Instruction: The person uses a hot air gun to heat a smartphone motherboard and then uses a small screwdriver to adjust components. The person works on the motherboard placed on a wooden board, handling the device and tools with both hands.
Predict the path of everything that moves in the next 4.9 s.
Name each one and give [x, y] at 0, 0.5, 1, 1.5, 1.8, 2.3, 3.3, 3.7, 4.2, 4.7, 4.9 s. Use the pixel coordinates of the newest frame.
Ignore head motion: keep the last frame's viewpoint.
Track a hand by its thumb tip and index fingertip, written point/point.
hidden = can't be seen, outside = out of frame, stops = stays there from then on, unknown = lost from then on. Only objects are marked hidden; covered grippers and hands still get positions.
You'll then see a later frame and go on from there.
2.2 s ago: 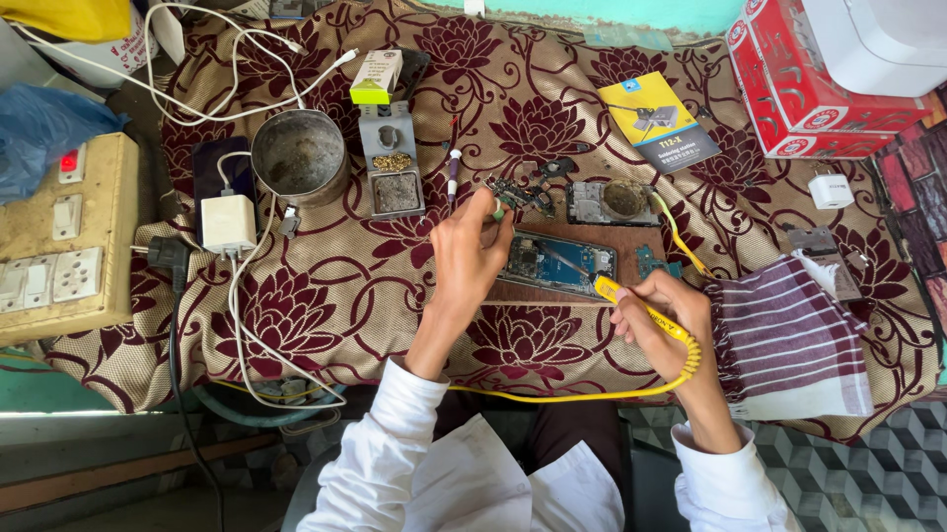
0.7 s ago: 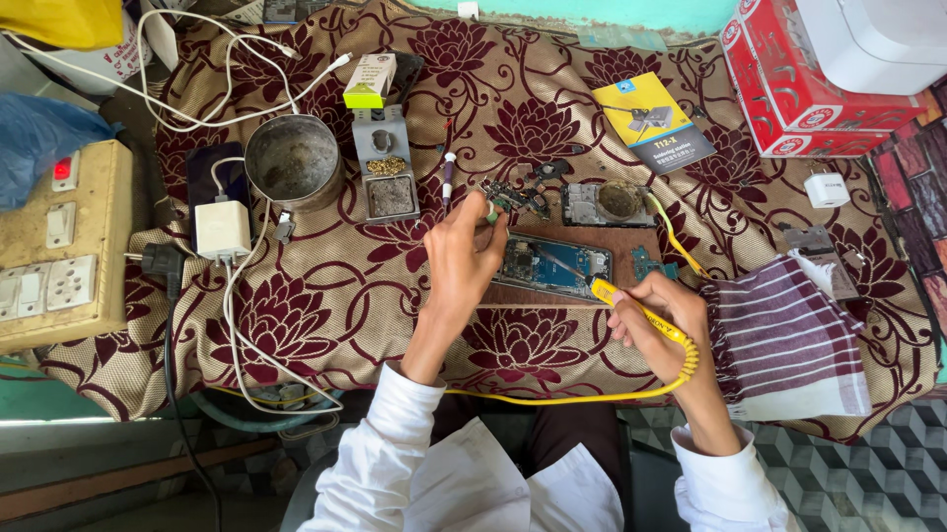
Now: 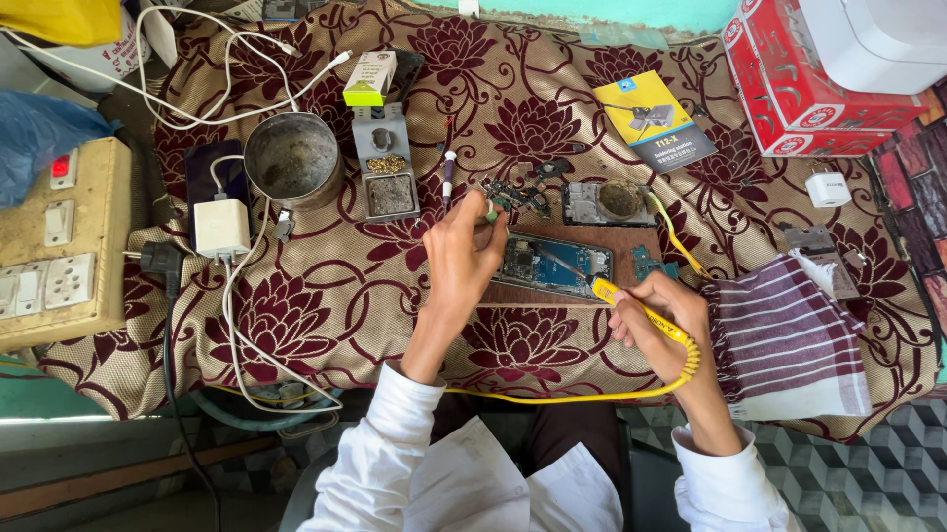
yellow soldering iron: [618, 297] [619, 296] [624, 294] [634, 288] [632, 287] [621, 297] [583, 317] [596, 311] [613, 292] [608, 278] [636, 287]
right hand: [622, 298]/[624, 309] [621, 299]/[623, 308] [629, 294]/[630, 307] [644, 285]/[643, 299] [643, 285]/[640, 292] [622, 297]/[622, 305] [582, 328]/[590, 327] [592, 317]/[598, 319] [615, 292]/[618, 302] [618, 276]/[618, 287] [642, 286]/[641, 292]

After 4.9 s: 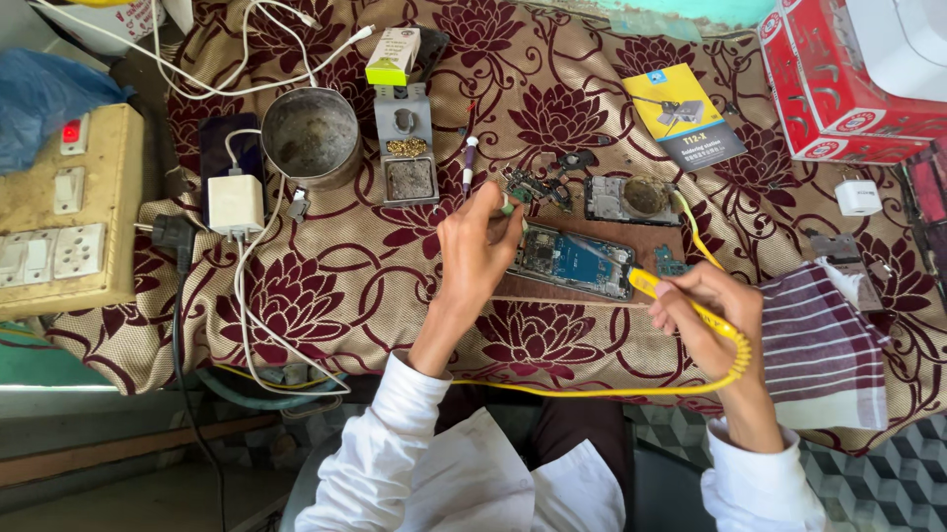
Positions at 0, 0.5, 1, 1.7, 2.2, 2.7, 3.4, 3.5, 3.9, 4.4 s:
yellow soldering iron: [656, 288] [626, 308] [618, 305] [622, 307] [587, 320] [575, 332] [652, 313] [684, 292] [546, 171] [440, 154]
small green screwdriver: [506, 205] [505, 207] [524, 192] [515, 187] [516, 185] [515, 188] [514, 188] [509, 189] [537, 238] [490, 247]
left hand: [512, 208]/[501, 214] [515, 210]/[501, 215] [532, 193]/[513, 195] [523, 187]/[503, 193] [524, 188]/[507, 184] [523, 188]/[509, 186] [522, 187]/[505, 185] [516, 188]/[501, 191] [521, 267]/[531, 253] [517, 268]/[508, 269]
right hand: [662, 288]/[660, 294] [632, 308]/[632, 316] [621, 306]/[626, 313] [621, 306]/[627, 314] [583, 332]/[588, 329] [571, 342]/[573, 335] [658, 317]/[662, 319] [690, 290]/[689, 297] [561, 168]/[565, 170] [439, 153]/[447, 154]

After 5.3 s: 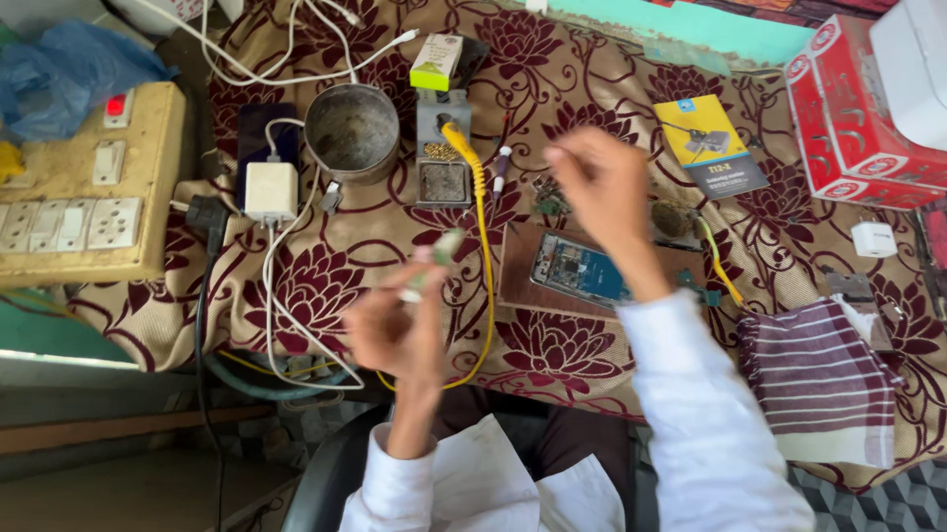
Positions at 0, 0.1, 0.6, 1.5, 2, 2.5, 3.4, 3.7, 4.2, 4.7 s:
small green screwdriver: [431, 266] [510, 273] [613, 283] [656, 238] [694, 245] [729, 297] [672, 313] [675, 311] [642, 293] [628, 287]
blue smartphone motherboard: [586, 272] [586, 272] [586, 272] [586, 272] [593, 265] [627, 264] [635, 283] [635, 288] [613, 274] [603, 270]
left hand: [438, 269]/[423, 275] [503, 296]/[493, 307] [595, 337]/[610, 333] [585, 329]/[588, 318] [588, 332]/[590, 321] [578, 280]/[610, 268] [593, 264]/[660, 275] [593, 271]/[657, 268] [576, 254]/[638, 259] [573, 255]/[624, 257]
right hand: [550, 155]/[550, 156] [588, 197]/[584, 226] [623, 299]/[605, 303] [643, 256]/[650, 264] [638, 270]/[666, 251] [661, 298]/[689, 304] [675, 327]/[668, 336] [672, 320]/[666, 328] [638, 302]/[641, 319] [622, 295]/[631, 310]

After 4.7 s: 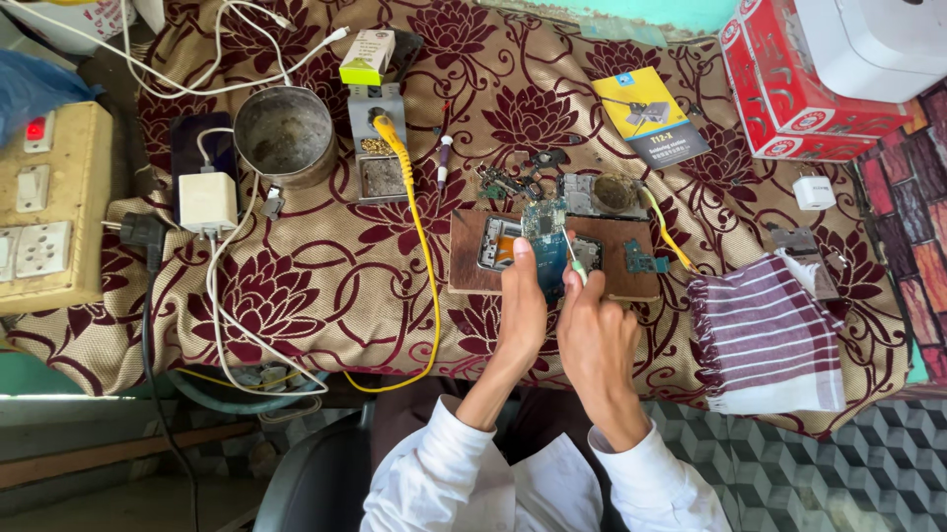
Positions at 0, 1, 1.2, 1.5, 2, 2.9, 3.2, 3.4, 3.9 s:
left hand: [518, 240]/[572, 238] [533, 249]/[560, 273] [538, 257]/[556, 283] [538, 256]/[549, 281] [539, 260]/[550, 284] [521, 249]/[552, 284] [510, 243]/[556, 262] [509, 242]/[556, 269] [517, 245]/[558, 277]
right hand: [571, 275]/[583, 290] [578, 275]/[581, 279] [574, 277]/[580, 288] [576, 281]/[580, 290] [573, 281]/[580, 291] [561, 277]/[563, 278] [578, 285]/[575, 277] [581, 283]/[577, 274] [584, 286]/[579, 284]

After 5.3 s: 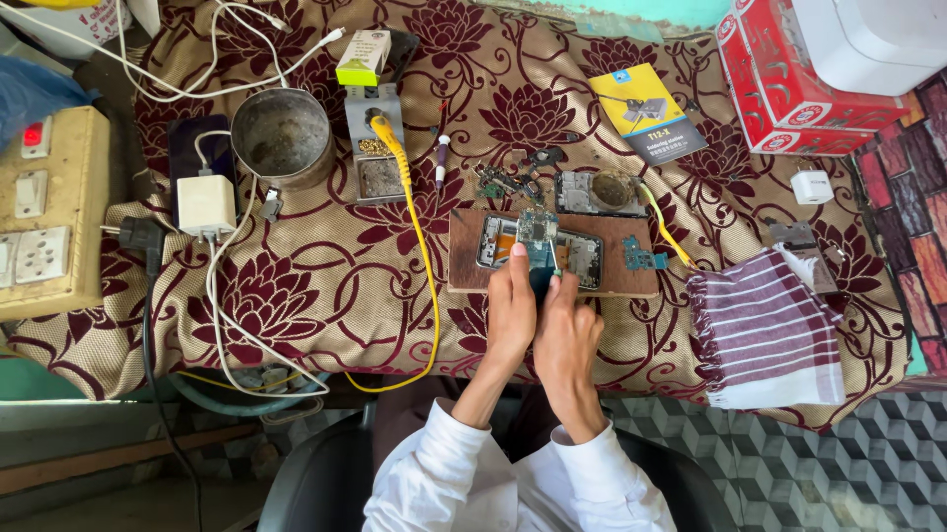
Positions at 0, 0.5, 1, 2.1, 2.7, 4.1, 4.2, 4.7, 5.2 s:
small green screwdriver: [558, 272] [570, 269] [600, 270] [595, 265] [626, 255] [622, 271] [623, 274] [650, 267] [611, 264]
blue smartphone motherboard: [537, 256] [534, 264] [541, 268] [538, 271] [546, 270] [543, 271] [534, 265] [567, 253] [547, 264]
left hand: [515, 251]/[540, 286] [504, 249]/[546, 271] [509, 247]/[551, 268] [509, 247]/[553, 288] [513, 247]/[556, 282] [511, 246]/[554, 277] [503, 245]/[549, 272] [567, 274]/[538, 243] [550, 284]/[534, 243]
right hand: [551, 284]/[556, 287] [569, 273]/[559, 271] [605, 274]/[604, 271] [604, 273]/[600, 262] [625, 265]/[615, 250] [625, 282]/[617, 261] [625, 285]/[619, 261] [651, 275]/[650, 254] [613, 273]/[608, 252]

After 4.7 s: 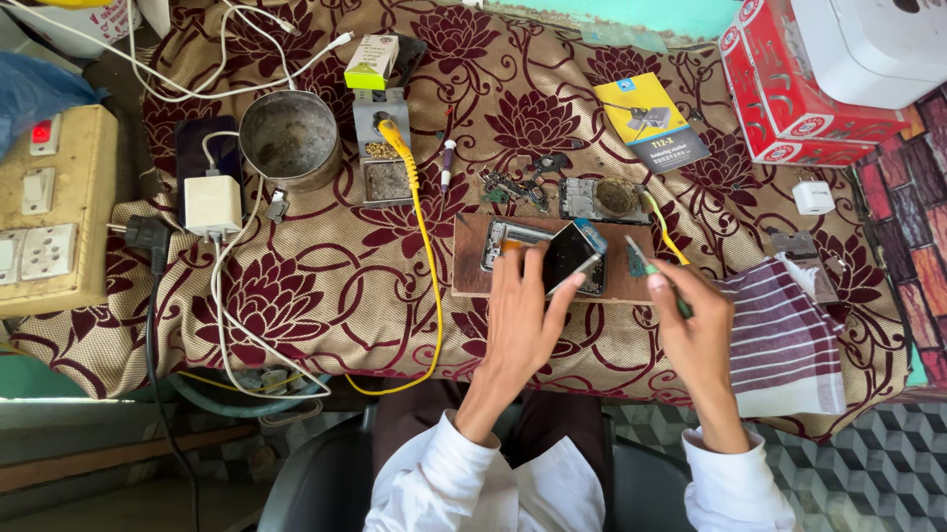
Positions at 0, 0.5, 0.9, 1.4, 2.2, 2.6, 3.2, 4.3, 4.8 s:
small green screwdriver: [651, 270] [612, 268] [597, 271] [591, 263] [596, 249] [599, 253] [593, 272] [549, 274] [546, 273]
blue smartphone motherboard: [570, 256] [549, 267] [551, 271] [550, 269] [551, 266] [554, 266] [530, 267] [525, 274] [523, 273]
left hand: [569, 277]/[541, 246] [552, 287]/[536, 246] [560, 291]/[538, 251] [557, 291]/[537, 251] [557, 288]/[536, 250] [567, 275]/[535, 254] [512, 248]/[541, 266] [523, 274]/[523, 254] [523, 275]/[522, 256]
right hand: [652, 279]/[651, 258] [614, 276]/[610, 256] [607, 280]/[596, 261] [602, 286]/[596, 262] [620, 261]/[599, 242] [608, 255]/[601, 243] [594, 280]/[589, 258] [548, 304]/[553, 294] [555, 291]/[555, 277]

